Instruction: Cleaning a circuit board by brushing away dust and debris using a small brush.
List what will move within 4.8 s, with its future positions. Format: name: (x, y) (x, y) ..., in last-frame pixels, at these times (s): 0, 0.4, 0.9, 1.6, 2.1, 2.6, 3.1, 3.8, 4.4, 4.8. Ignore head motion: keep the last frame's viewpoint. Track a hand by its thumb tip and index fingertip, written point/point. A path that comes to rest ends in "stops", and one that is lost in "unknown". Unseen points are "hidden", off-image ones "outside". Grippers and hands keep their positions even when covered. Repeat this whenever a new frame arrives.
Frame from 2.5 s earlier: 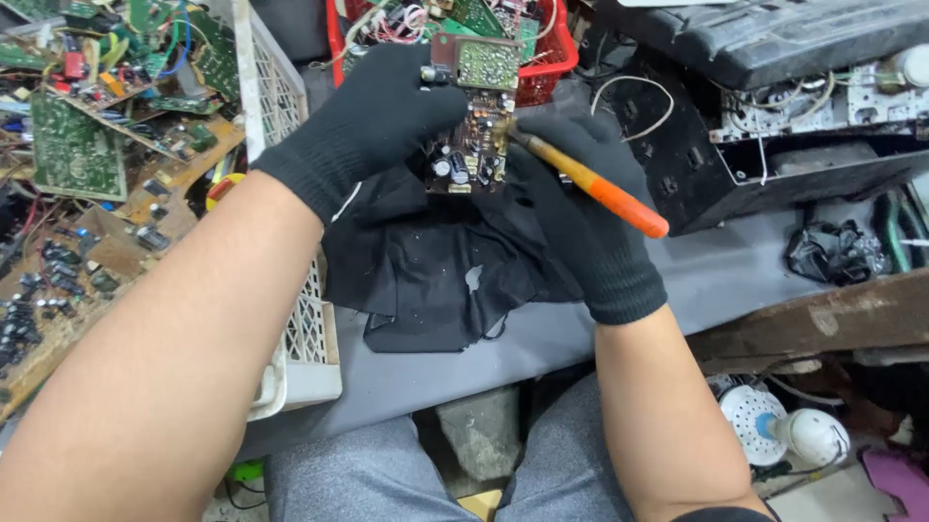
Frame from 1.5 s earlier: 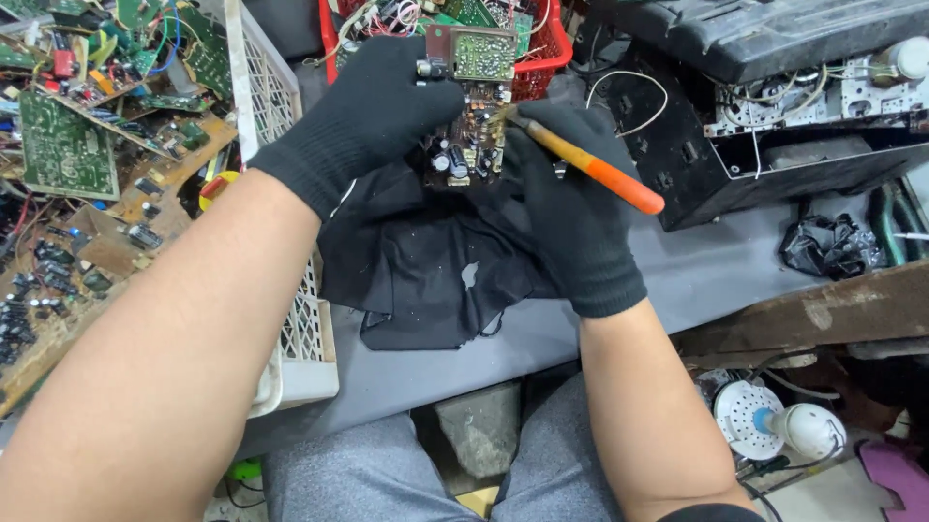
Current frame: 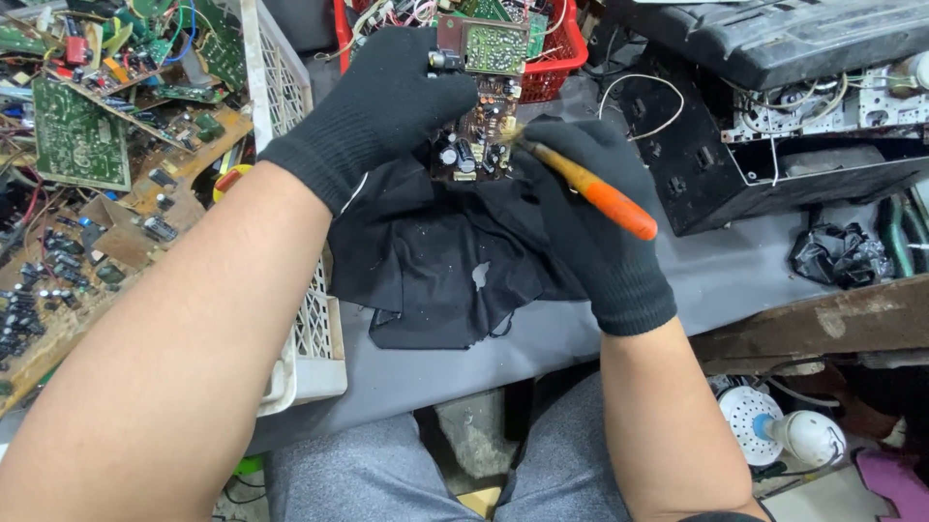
brown circuit board: (480, 101) (482, 98) (482, 95) (483, 97) (488, 96) (491, 108) (488, 94) (474, 82) stops
orange-handled brush: (578, 178) (635, 149) (632, 166) (596, 177) (604, 180) (596, 178) (601, 177) (600, 196) (589, 188) (582, 190)
left hand: (469, 90)/(419, 98) (465, 87)/(423, 93) (475, 81)/(431, 89) (475, 85)/(426, 85) (481, 83)/(436, 96) (488, 99)/(485, 90) (472, 82)/(438, 91) (458, 67)/(417, 82) (463, 68)/(416, 84) (459, 68)/(428, 82)
right hand: (522, 154)/(523, 135) (553, 129)/(563, 111) (567, 121)/(562, 112) (541, 135)/(531, 121) (548, 129)/(537, 115) (545, 130)/(537, 118) (535, 154)/(525, 141) (540, 148)/(536, 134) (528, 152)/(521, 136) (525, 148)/(516, 141)

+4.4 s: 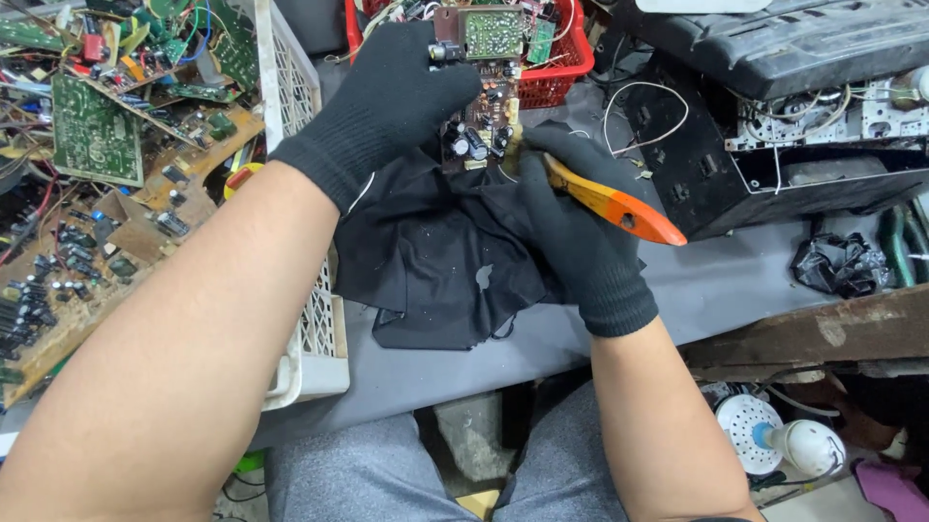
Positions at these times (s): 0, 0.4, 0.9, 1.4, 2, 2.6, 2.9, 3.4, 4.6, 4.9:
brown circuit board: (482, 87) (479, 83) (484, 85) (487, 88) (489, 73) (468, 59) (473, 62) (471, 57) (488, 59) (487, 59)
orange-handled brush: (592, 193) (585, 195) (585, 197) (590, 197) (623, 166) (552, 208) (549, 201) (552, 204) (568, 197) (566, 196)
left hand: (470, 74)/(424, 88) (467, 73)/(436, 86) (475, 74)/(431, 94) (473, 82)/(429, 91) (459, 49)/(421, 45) (444, 34)/(420, 35) (457, 39)/(428, 31) (458, 34)/(415, 39) (465, 37)/(422, 61) (464, 41)/(422, 47)
right hand: (533, 156)/(527, 141) (530, 153)/(522, 145) (531, 163)/(520, 144) (540, 152)/(531, 136) (575, 129)/(571, 102) (500, 171)/(505, 155) (496, 161)/(507, 149) (499, 162)/(507, 158) (512, 153)/(526, 147) (510, 157)/(525, 147)

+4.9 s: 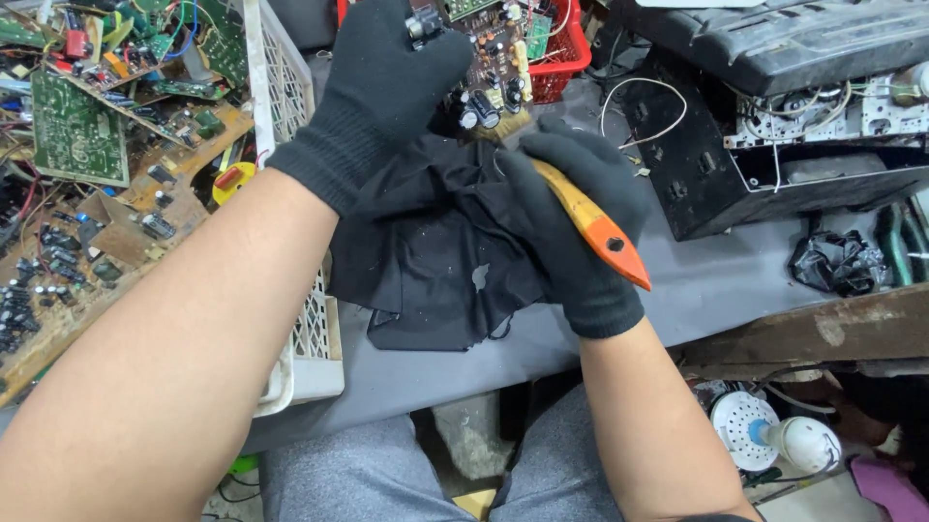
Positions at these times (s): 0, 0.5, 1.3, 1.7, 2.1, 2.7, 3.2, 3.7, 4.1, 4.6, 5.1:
brown circuit board: (485, 55) (473, 50) (479, 47) (462, 41) (465, 49) (488, 73) (494, 69) (483, 53) (486, 46) (489, 50) (489, 54)
orange-handled brush: (566, 196) (550, 204) (562, 182) (543, 200) (574, 194) (549, 211) (561, 204) (559, 205) (563, 197) (569, 192) (567, 203)
left hand: (462, 36)/(418, 43) (450, 38)/(418, 63) (455, 33)/(408, 57) (434, 26)/(385, 46) (441, 30)/(402, 57) (470, 73)/(433, 91) (473, 69)/(426, 86) (460, 42)/(401, 53) (459, 39)/(420, 62) (467, 46)/(434, 51) (461, 46)/(416, 53)
right hand: (508, 156)/(524, 146) (491, 171)/(498, 150) (514, 146)/(528, 133) (483, 174)/(491, 153) (518, 156)/(536, 140) (487, 185)/(499, 159) (505, 170)/(513, 145) (497, 178)/(512, 152) (513, 162)/(533, 134) (516, 163)/(526, 136) (508, 167)/(521, 147)

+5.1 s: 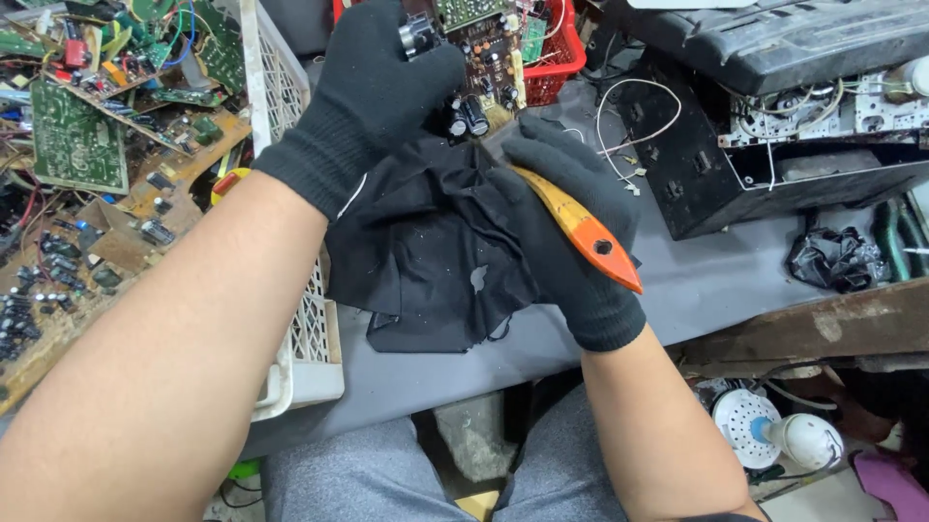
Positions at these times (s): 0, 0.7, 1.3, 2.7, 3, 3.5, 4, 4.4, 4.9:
brown circuit board: (480, 57) (478, 57) (488, 59) (472, 71) (482, 89) stops
orange-handled brush: (559, 203) (558, 200) (568, 190) (565, 196) (551, 190) (565, 164) (549, 180) (563, 175) (530, 196)
left hand: (452, 49)/(408, 57) (457, 53)/(424, 47) (471, 57)/(443, 18) (476, 55)/(441, 68) (482, 88)/(496, 72) (439, 132)/(496, 78) (465, 161)/(496, 67) (469, 145)/(502, 63) (491, 104)/(430, 107)
right hand: (500, 168)/(513, 148) (508, 161)/(519, 145) (515, 153)/(532, 133) (514, 195)/(507, 175) (502, 172)/(493, 139) (515, 144)/(524, 127) (505, 148)/(516, 134) (516, 145)/(529, 133) (483, 176)/(490, 157)

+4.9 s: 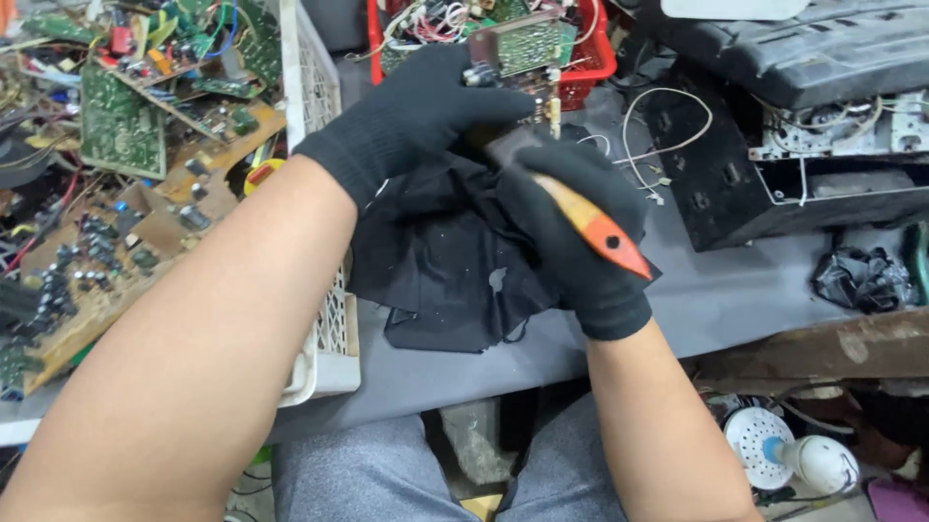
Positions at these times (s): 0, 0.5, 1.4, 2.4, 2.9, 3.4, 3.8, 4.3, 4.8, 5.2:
brown circuit board: (517, 90) (526, 89) (528, 108) (527, 106) (532, 101) (542, 97) (553, 88) (542, 104) (605, 81) (587, 82)
orange-handled brush: (563, 199) (597, 181) (599, 141) (592, 153) (582, 162) (578, 159) (578, 165) (609, 139) (615, 156) (579, 166)
left hand: (528, 106)/(467, 107) (536, 120)/(524, 107) (537, 69)/(468, 95) (512, 105)/(548, 108) (535, 117)/(565, 88) (542, 91)/(539, 118) (549, 87)/(562, 101) (536, 101)/(562, 99) (554, 132)/(588, 96) (536, 116)/(549, 115)
right hand: (517, 177)/(525, 158) (548, 154)/(559, 140) (567, 115)/(585, 162) (563, 130)/(527, 123) (498, 200)/(537, 123) (518, 166)/(515, 137) (515, 169)/(530, 129) (555, 152)/(543, 122) (581, 148)/(583, 172) (565, 141)/(564, 147)

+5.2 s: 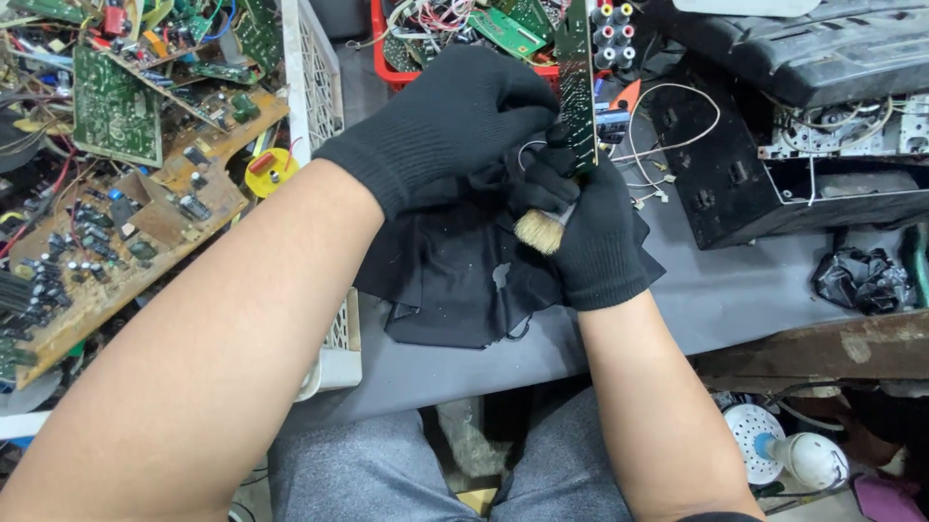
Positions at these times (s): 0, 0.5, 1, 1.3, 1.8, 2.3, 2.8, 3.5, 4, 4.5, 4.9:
brown circuit board: (595, 80) (656, 65) (637, 75) (591, 91) (551, 108) (552, 113) (549, 128) (543, 139) (544, 149) (518, 138) (482, 154)
orange-handled brush: (585, 165) (645, 148) (647, 147) (651, 141) (631, 142) (634, 141) (633, 146) (628, 143) (625, 139) (675, 152) (550, 180)
left hand: (544, 113)/(557, 113) (534, 92)/(562, 84) (534, 85)/(552, 19) (527, 48)/(530, 40) (514, 22)/(525, 43) (542, 138)/(558, 63) (493, 143)/(525, 134) (484, 156)/(512, 146) (484, 160)/(510, 153) (459, 138)/(491, 144) (436, 143)/(459, 158)
right hand: (571, 140)/(571, 146) (629, 128)/(628, 142) (623, 124)/(616, 159) (581, 141)/(610, 97) (603, 122)/(602, 160) (600, 124)/(613, 176) (597, 125)/(600, 162) (591, 125)/(611, 173) (581, 126)/(576, 151) (633, 142)/(615, 106) (506, 180)/(507, 164)

